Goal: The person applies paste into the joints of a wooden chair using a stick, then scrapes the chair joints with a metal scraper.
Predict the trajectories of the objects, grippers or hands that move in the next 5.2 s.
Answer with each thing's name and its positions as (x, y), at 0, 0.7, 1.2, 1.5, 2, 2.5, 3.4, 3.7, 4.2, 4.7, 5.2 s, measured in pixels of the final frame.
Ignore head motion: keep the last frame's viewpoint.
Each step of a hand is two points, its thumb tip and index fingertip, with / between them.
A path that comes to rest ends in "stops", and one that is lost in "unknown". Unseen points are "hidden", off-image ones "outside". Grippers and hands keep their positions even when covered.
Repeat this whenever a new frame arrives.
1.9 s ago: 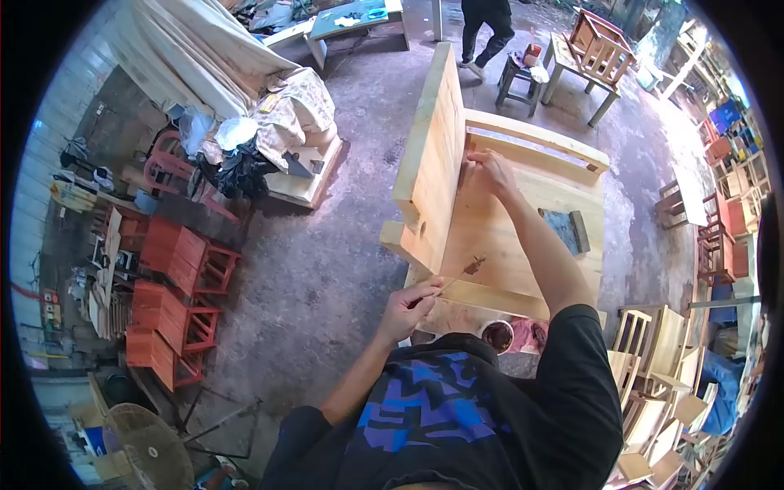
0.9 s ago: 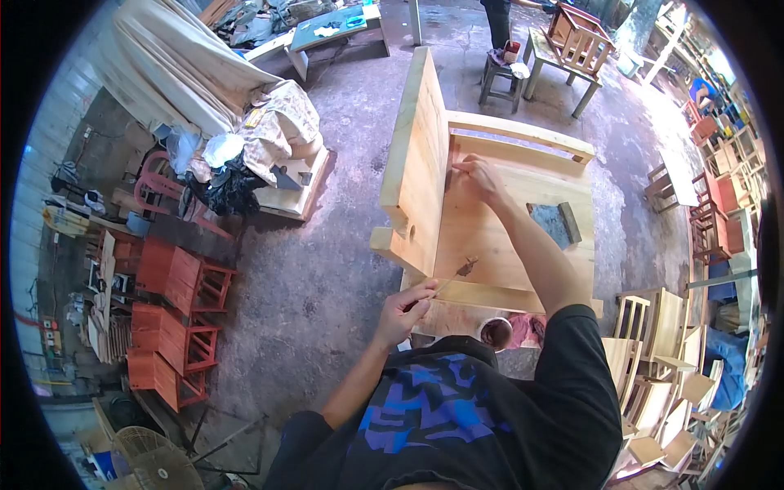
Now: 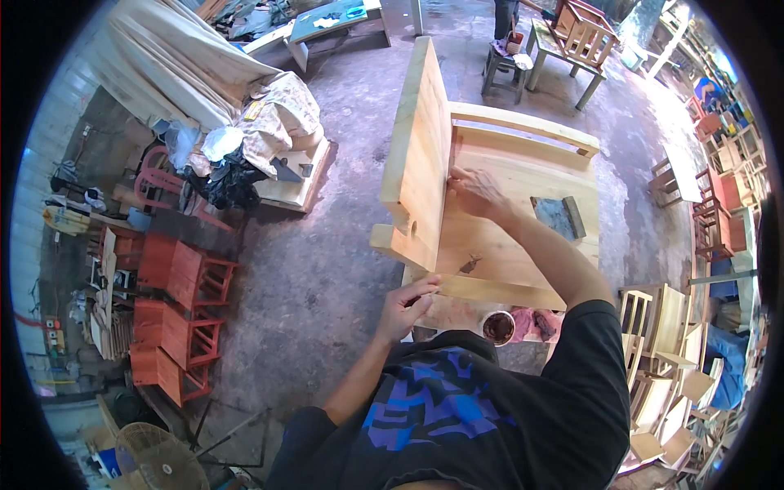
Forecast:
right hand: (456, 189)/(454, 186) (471, 146)/(465, 140) (462, 155)/(458, 152) (466, 209)/(453, 205) (489, 266)/(478, 248) (485, 263)/(482, 255) (467, 192)/(459, 184) (463, 178)/(455, 172) (464, 197)/(447, 183) (453, 232)/(445, 219) (470, 192)/(456, 181)

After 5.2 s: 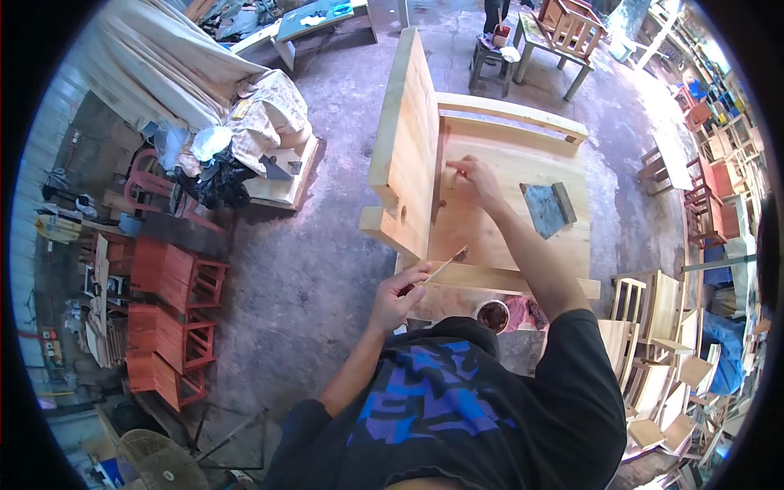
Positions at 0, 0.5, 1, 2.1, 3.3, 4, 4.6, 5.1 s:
right hand: (458, 180)/(445, 170) (448, 164)/(439, 159) (446, 201)/(440, 199) (442, 179)/(440, 166) (443, 162)/(443, 160) (441, 243)/(441, 233) (459, 207)/(445, 201) (457, 203)/(440, 199)

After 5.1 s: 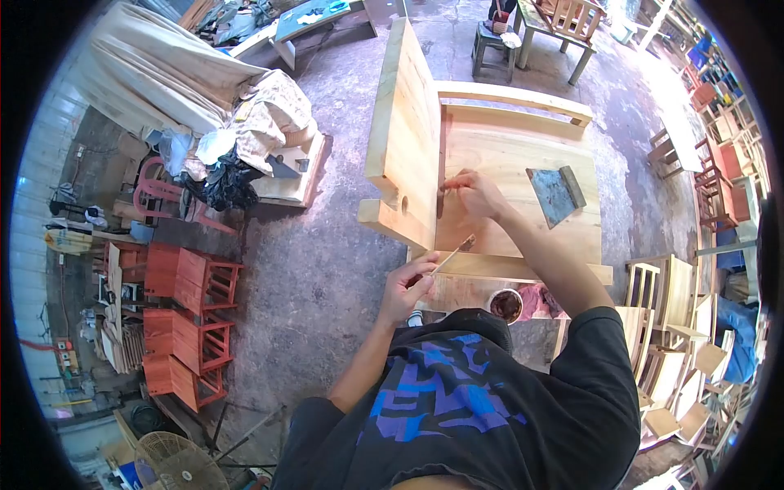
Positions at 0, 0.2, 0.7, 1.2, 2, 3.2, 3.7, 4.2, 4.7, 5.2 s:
left hand: (430, 279)/(436, 267) (430, 279)/(436, 267) (430, 279)/(436, 268) (430, 280)/(436, 268) (432, 279)/(436, 266) (430, 282)/(436, 269) (428, 280)/(435, 267) (432, 282)/(439, 271) (427, 285)/(435, 277) (429, 287)/(441, 292)
right hand: (462, 191)/(445, 188) (460, 160)/(447, 156) (457, 158)/(442, 149) (451, 199)/(442, 190) (454, 117)/(451, 111) (453, 218)/(452, 206) (469, 217)/(448, 207) (514, 245)/(503, 234) (498, 256)/(489, 240) (497, 272)/(485, 247)

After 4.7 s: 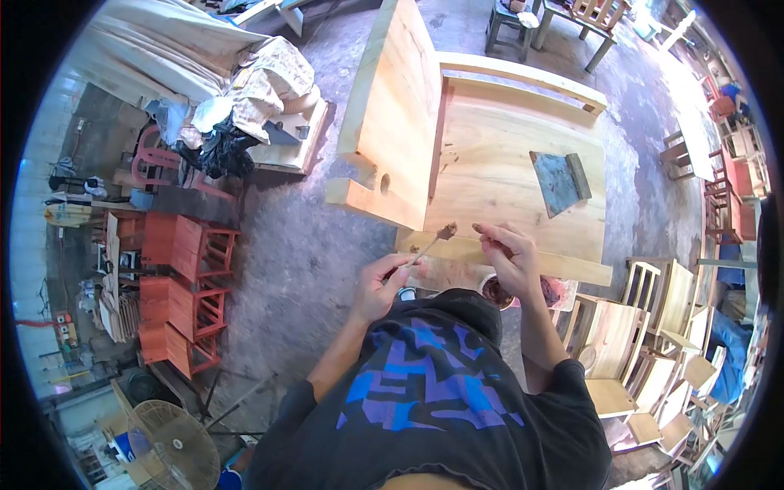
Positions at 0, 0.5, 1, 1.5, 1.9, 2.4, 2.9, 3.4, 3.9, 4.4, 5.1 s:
flat wooden paste stick: (421, 252) (431, 259) (436, 278) (436, 292) (432, 291) (434, 295) (431, 297) (425, 298) (419, 288) (423, 287) (418, 294)
left hand: (408, 269)/(418, 261) (410, 272)/(423, 278) (412, 285)/(413, 302) (415, 298)/(423, 315) (412, 297)/(419, 314) (414, 299)/(421, 316) (410, 302)/(417, 318) (402, 300)/(409, 322) (400, 290)/(409, 311) (402, 289)/(408, 309) (399, 296)/(405, 315)
right hand: (488, 244)/(479, 227) (482, 265)/(470, 237) (484, 285)/(470, 252) (478, 297)/(472, 265) (471, 296)/(470, 264) (473, 302)/(473, 274) (467, 298)/(470, 276) (475, 314)/(461, 276) (468, 285)/(451, 270) (464, 266)/(456, 265) (461, 296)/(454, 275)

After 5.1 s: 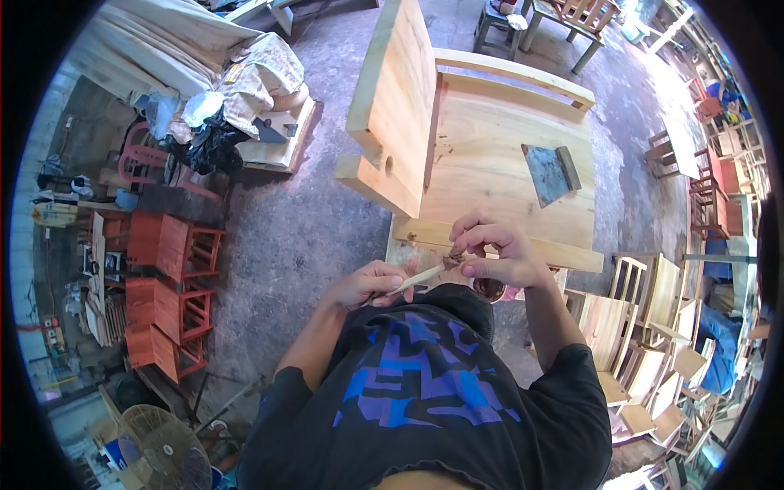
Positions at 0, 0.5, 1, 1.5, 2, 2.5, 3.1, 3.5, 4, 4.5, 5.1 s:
flat wooden paste stick: (420, 277) (414, 280) (383, 292) (368, 292) (366, 287) (368, 283) (369, 282) (365, 279) (363, 282) (373, 282) (362, 291)
left hand: (402, 279)/(406, 300) (398, 284)/(405, 304) (370, 294)/(382, 312) (358, 295)/(371, 310) (356, 289)/(369, 304) (357, 284)/(370, 301) (358, 286)/(372, 301) (355, 283)/(370, 297) (352, 286)/(367, 301) (362, 288)/(375, 303) (354, 289)/(364, 301)
right hand: (466, 274)/(459, 254) (472, 258)/(469, 246) (447, 187)/(434, 177) (442, 186)/(431, 172) (426, 203)/(426, 207) (434, 209)/(429, 216) (436, 183)/(433, 175) (433, 200)/(432, 195) (421, 209)/(433, 216) (437, 195)/(435, 205) (481, 209)/(478, 190)

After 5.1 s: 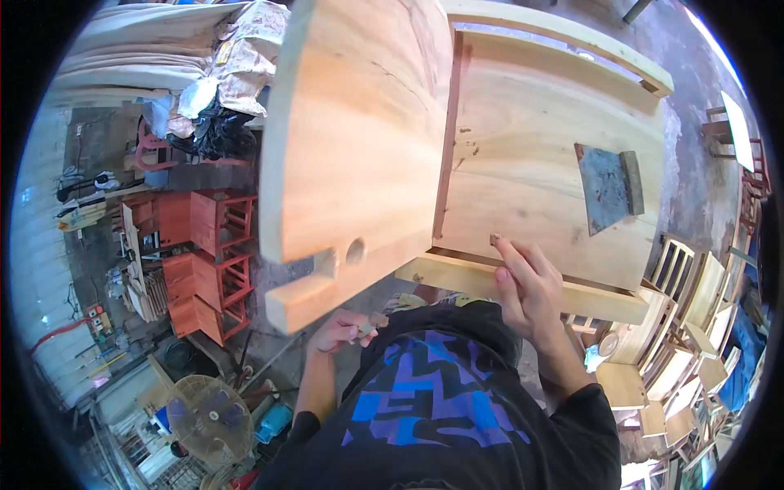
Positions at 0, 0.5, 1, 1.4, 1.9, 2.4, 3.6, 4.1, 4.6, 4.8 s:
flat wooden paste stick: (365, 330) (375, 310) (370, 317) (377, 319) (402, 318) (403, 339) (369, 319) (376, 317) (364, 318) (366, 318)
left hand: (355, 332)/(369, 336) (362, 312)/(377, 318) (355, 323)/(375, 325) (360, 328)/(381, 328) (380, 326)/(395, 331) (381, 341)/(389, 349) (354, 326)/(367, 334) (360, 323)/(373, 332) (348, 323)/(363, 331) (351, 324)/(365, 331)
right hand: (502, 270)/(501, 242) (523, 282)/(528, 259) (460, 301)/(458, 282) (433, 277)/(449, 240) (458, 351)/(462, 340) (453, 363)/(442, 361) (449, 280)/(471, 250) (427, 273)/(448, 231) (433, 269)/(441, 232) (434, 263)/(440, 238)

